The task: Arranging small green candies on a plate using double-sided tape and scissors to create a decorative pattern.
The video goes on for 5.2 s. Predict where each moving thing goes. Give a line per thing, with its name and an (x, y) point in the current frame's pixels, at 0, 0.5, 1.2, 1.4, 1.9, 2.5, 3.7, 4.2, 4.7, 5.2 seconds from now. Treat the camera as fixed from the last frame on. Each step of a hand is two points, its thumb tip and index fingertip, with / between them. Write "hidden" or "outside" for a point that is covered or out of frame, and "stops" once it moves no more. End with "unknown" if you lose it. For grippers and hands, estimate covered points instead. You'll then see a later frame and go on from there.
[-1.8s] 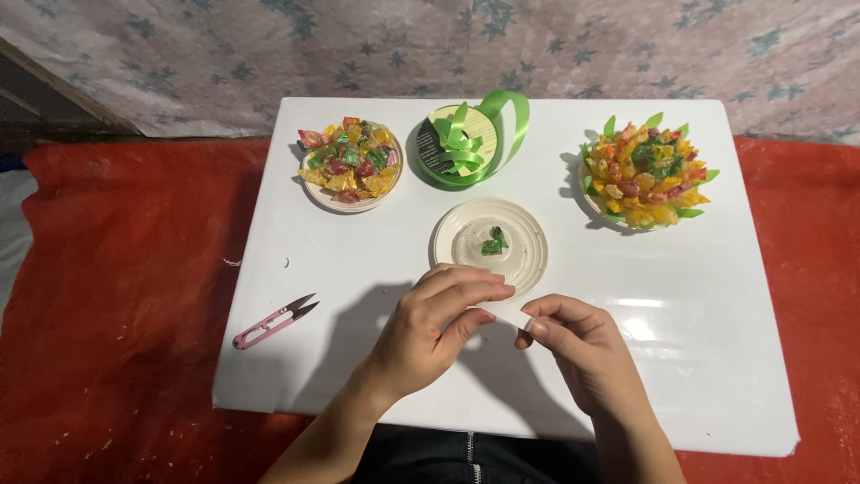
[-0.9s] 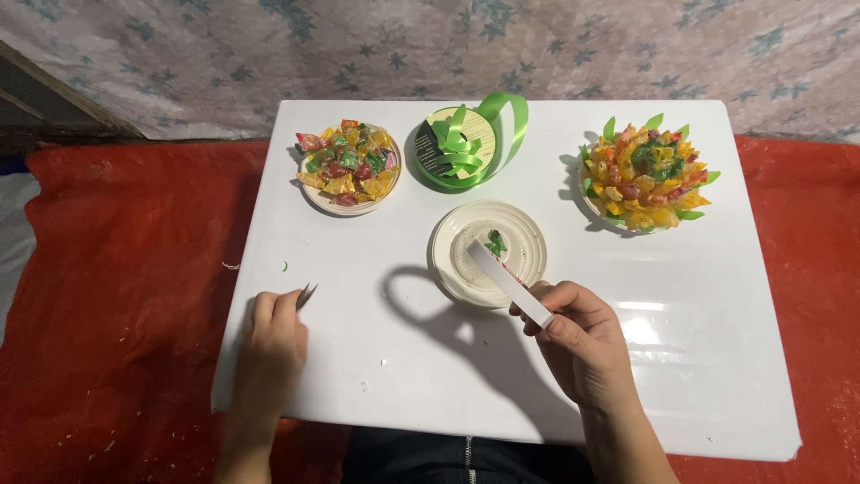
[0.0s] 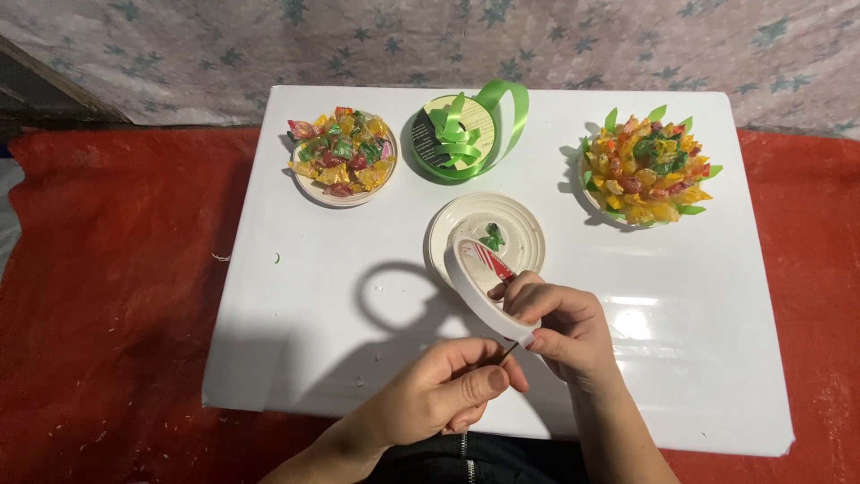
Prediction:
pink thread snips: (494, 368) (502, 370) (415, 338) (281, 306) (261, 296) hidden hidden hidden (253, 313) (253, 313)
white double-sided tape roll: (494, 289) (494, 293) (496, 281) (417, 317) (354, 334) stops
green wrapped candy: hidden hidden hidden hidden hidden hidden hidden (345, 115) (414, 206) (476, 261)
left hand: (506, 371)/(520, 386) (512, 369)/(521, 395) (431, 353)/(431, 321) (305, 312)/(293, 295) (282, 296)/(270, 276) (292, 250)/(285, 230) (371, 136)/(374, 145) (333, 106)/(336, 109) (406, 186)/(403, 179) (451, 266)/(456, 251)
right hand: (528, 337)/(523, 324) (527, 349)/(519, 334) (552, 340)/(520, 315) (457, 374)/(432, 339) (362, 403)/(353, 366) (550, 316)/(539, 308) (532, 351)/(514, 347) (533, 347)/(515, 344) (524, 313)/(496, 284) (501, 286)/(481, 270)

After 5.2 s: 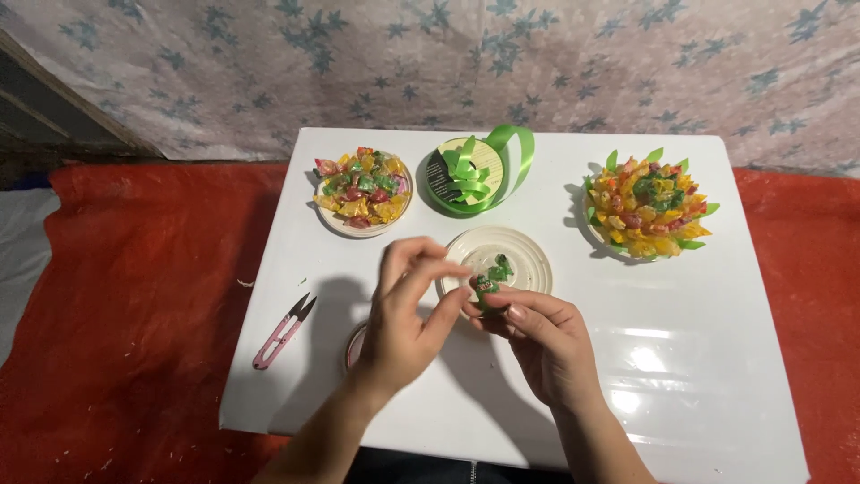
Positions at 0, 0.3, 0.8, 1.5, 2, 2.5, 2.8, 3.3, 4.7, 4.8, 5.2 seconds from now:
green wrapped candy: (485, 289) (488, 289) (486, 298) (470, 333) (474, 307) (469, 316) (468, 316) (470, 314) (490, 299) (489, 301) (491, 307)
left hand: (462, 291)/(467, 278) (496, 323)/(496, 316) (432, 292)/(437, 293) (442, 301)/(445, 308) (450, 331)/(452, 322) (451, 348)/(460, 337) (456, 346)/(462, 339) (445, 340)/(460, 333) (471, 313)/(473, 310) (471, 314)/(474, 312) (473, 319)/(475, 320)
right hand: (508, 312)/(489, 297) (509, 324)/(494, 301) (496, 320)/(489, 296) (484, 332)/(476, 336) (488, 329)/(482, 333) (485, 338)/(475, 346) (483, 339)/(476, 351) (479, 337)/(477, 345) (494, 320)/(490, 325) (492, 322)/(489, 329) (493, 329)/(490, 335)

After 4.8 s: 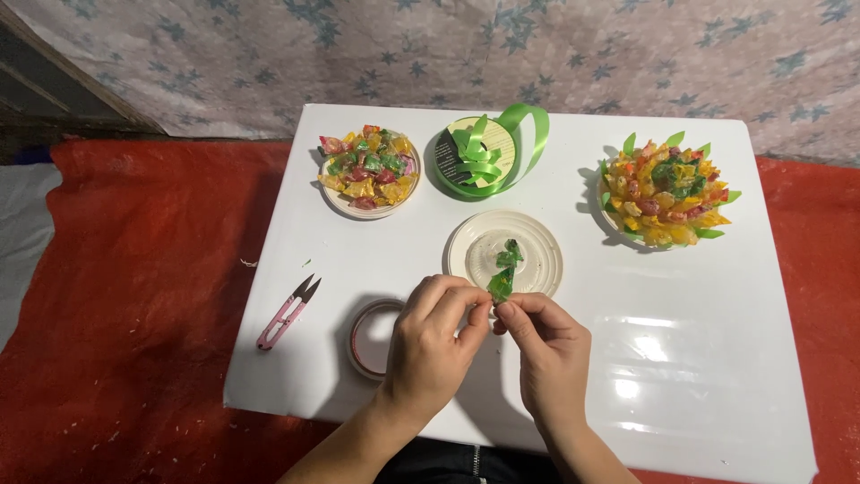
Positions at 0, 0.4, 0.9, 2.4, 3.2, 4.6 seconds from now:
green wrapped candy: (500, 285) (502, 292) (504, 292) (524, 304) (459, 254) (510, 243)
left hand: (482, 298)/(485, 297) (483, 303)/(485, 305) (482, 305)/(486, 309) (479, 331)/(494, 296) (457, 258)/(459, 248) (500, 248)/(500, 246)
right hand: (502, 307)/(499, 314) (503, 315)/(499, 321) (505, 314)/(502, 320) (535, 312)/(528, 332) (515, 276)/(510, 234) (511, 267)/(509, 226)

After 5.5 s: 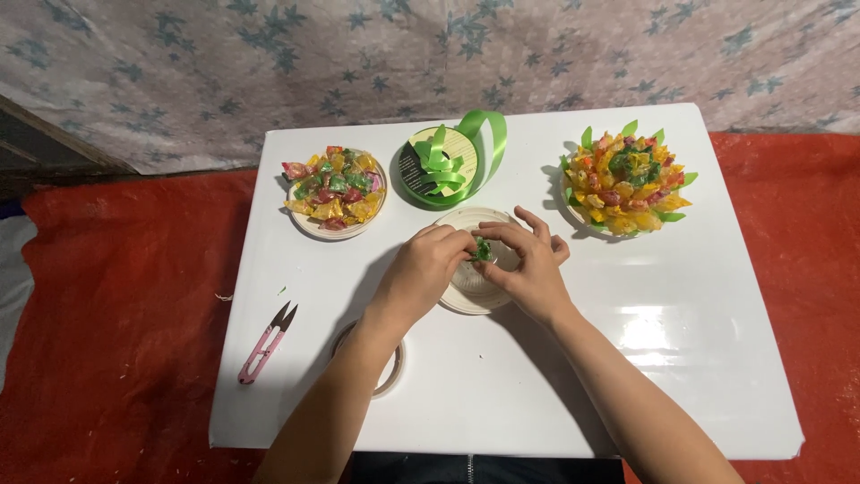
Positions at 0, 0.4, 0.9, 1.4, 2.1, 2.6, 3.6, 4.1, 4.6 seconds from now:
white double-sided tape roll: (367, 359) (367, 359) (367, 359) (367, 359) (367, 359) (367, 359) (367, 359) (422, 316) (458, 283)
left hand: (463, 252)/(471, 250) (461, 252)/(464, 253) (465, 252)/(466, 255) (470, 258)/(470, 244) (474, 259)/(472, 242) (468, 259)/(469, 243) (335, 393)/(359, 361) (416, 351)/(417, 337) (472, 326)/(477, 314)
right hand: (474, 265)/(475, 235) (484, 265)/(480, 228) (479, 258)/(476, 235) (480, 258)/(478, 236) (479, 258)/(477, 237) (480, 258)/(477, 235) (489, 259)/(490, 225) (503, 260)/(491, 236) (490, 307)/(479, 291)

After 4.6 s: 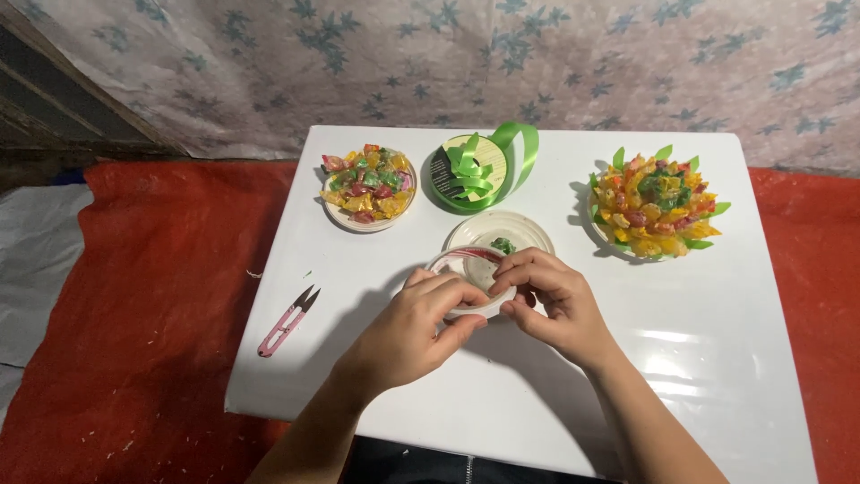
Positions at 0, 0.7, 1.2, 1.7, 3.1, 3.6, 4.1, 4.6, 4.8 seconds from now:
white double-sided tape roll: (472, 280) (468, 281) (448, 261) (417, 249) (440, 247) (440, 245) (444, 247) (440, 242) (440, 235)
left hand: (480, 320)/(486, 309) (482, 319)/(487, 302) (487, 306)/(484, 286) (459, 273)/(459, 276) (489, 261)/(477, 261) (486, 256)/(476, 253) (483, 261)/(480, 250) (480, 254)/(476, 250) (483, 247)/(477, 240)
right hand: (500, 305)/(492, 290) (491, 306)/(485, 277) (488, 295)/(495, 290) (491, 278)/(493, 256) (507, 266)/(500, 232) (489, 263)/(498, 235) (491, 261)/(496, 237) (492, 262)/(491, 242) (493, 263)/(490, 241)

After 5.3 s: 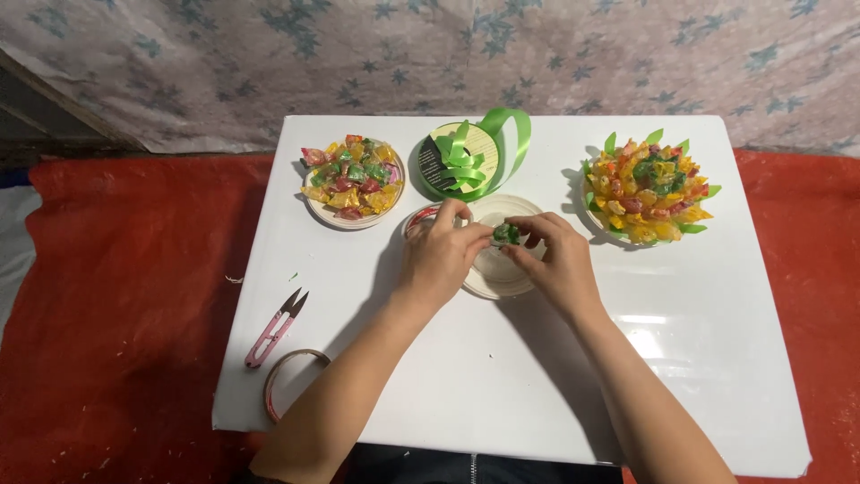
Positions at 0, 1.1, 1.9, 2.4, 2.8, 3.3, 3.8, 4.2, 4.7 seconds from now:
left hand: (486, 243)/(488, 234) (492, 237)/(493, 226) (495, 246)/(492, 242) (502, 248)/(503, 230) (502, 240)/(504, 237) stops
right hand: (508, 248)/(512, 220) (499, 246)/(503, 224) (499, 261)/(505, 238) (513, 251)/(534, 228) (514, 250)/(527, 229) (505, 252)/(524, 225) (512, 253)/(519, 225) stops

